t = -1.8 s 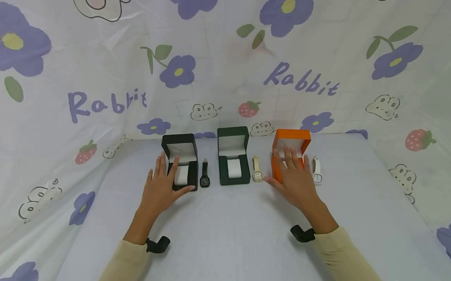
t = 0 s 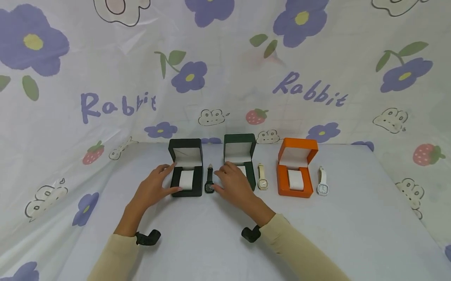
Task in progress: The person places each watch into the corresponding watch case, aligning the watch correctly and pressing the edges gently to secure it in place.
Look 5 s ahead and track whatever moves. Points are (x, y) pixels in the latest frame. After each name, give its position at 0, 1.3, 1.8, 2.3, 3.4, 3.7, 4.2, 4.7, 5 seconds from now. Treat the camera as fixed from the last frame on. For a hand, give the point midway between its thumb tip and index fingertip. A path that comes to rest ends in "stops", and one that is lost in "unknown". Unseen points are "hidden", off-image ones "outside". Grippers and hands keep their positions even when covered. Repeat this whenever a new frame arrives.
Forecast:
black wristwatch: (209, 187) (206, 179) (207, 177) (208, 176) (221, 179) (223, 179) (234, 179) (242, 177) (244, 178)
white watch cushion: (187, 180) (187, 180) (186, 180) (186, 178) (186, 177) (186, 176) (197, 177) (212, 178) (225, 183)
left hand: (186, 173) (192, 176) (192, 176) (191, 175) (191, 174) (191, 174) (201, 174) (216, 175) (225, 177)
right hand: (218, 176) (212, 179) (211, 182) (211, 181) (224, 178) (226, 178) (235, 175) (244, 173) (247, 172)

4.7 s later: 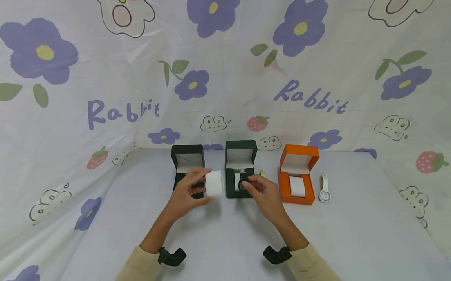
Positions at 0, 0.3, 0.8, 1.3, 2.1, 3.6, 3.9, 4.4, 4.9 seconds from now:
white watch cushion: (214, 183) (226, 188) (234, 190) (236, 190) (235, 185) stops
left hand: (217, 180) (226, 183) (235, 183) (237, 185) (236, 181) stops

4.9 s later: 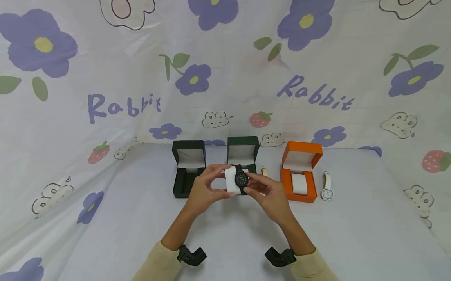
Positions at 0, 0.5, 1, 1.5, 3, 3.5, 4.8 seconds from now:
black wristwatch: (242, 180) (242, 181) (244, 186) (245, 186) (246, 187) (247, 189) (243, 181)
white watch cushion: (233, 181) (235, 182) (237, 186) (238, 187) (240, 187) (241, 189) (241, 184)
left hand: (234, 177) (236, 177) (238, 180) (238, 183) (239, 183) (241, 185) (239, 181)

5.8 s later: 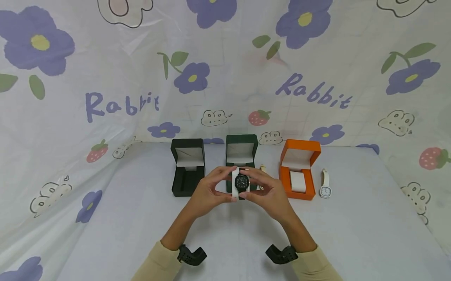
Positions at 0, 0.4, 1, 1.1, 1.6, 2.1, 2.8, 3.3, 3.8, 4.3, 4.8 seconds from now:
black wristwatch: (242, 183) (242, 182) (242, 185) (241, 183) (241, 182) (240, 183) (240, 183) (242, 183) (241, 183) (236, 182) (225, 184)
white watch cushion: (240, 183) (240, 183) (240, 186) (241, 185) (240, 184) (240, 184) (240, 184) (240, 185) (240, 185) (236, 185) (224, 187)
left hand: (239, 179) (238, 180) (239, 181) (239, 181) (239, 180) (238, 180) (238, 180) (239, 181) (238, 180) (235, 180) (225, 182)
right hand: (243, 179) (243, 179) (242, 181) (242, 181) (244, 180) (244, 181) (243, 181) (242, 180) (243, 179) (241, 180) (231, 183)

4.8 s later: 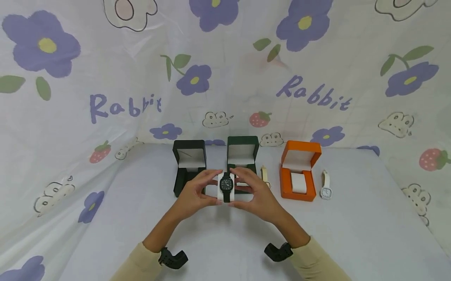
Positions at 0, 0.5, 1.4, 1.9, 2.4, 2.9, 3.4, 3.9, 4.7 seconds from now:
black wristwatch: (226, 185) (216, 184) (198, 174) (194, 172) (191, 171) (189, 172) (189, 173) stops
white watch cushion: (225, 187) (216, 187) (198, 178) (194, 176) (191, 175) (189, 176) (189, 177) stops
left hand: (226, 182) (216, 182) (201, 174) (197, 171) (195, 172) stops
right hand: (233, 183) (223, 183) (208, 174) (205, 172) (202, 172) (200, 173) (199, 174) (200, 174) (202, 170)

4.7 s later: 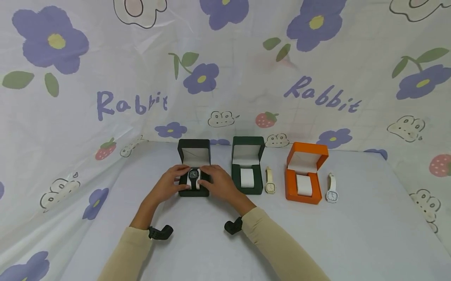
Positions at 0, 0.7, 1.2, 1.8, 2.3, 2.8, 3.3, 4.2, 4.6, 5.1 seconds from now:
black watch box: (195, 168) (195, 168) (194, 169) (194, 171) (194, 175) (193, 176) stops
left hand: (198, 173) (192, 175) (193, 177) (193, 177) (193, 177) (193, 178) (193, 178) stops
right hand: (206, 170) (212, 139) (209, 138) (205, 148) (203, 155) (204, 160) (204, 164) (204, 173) (205, 176) (205, 179)

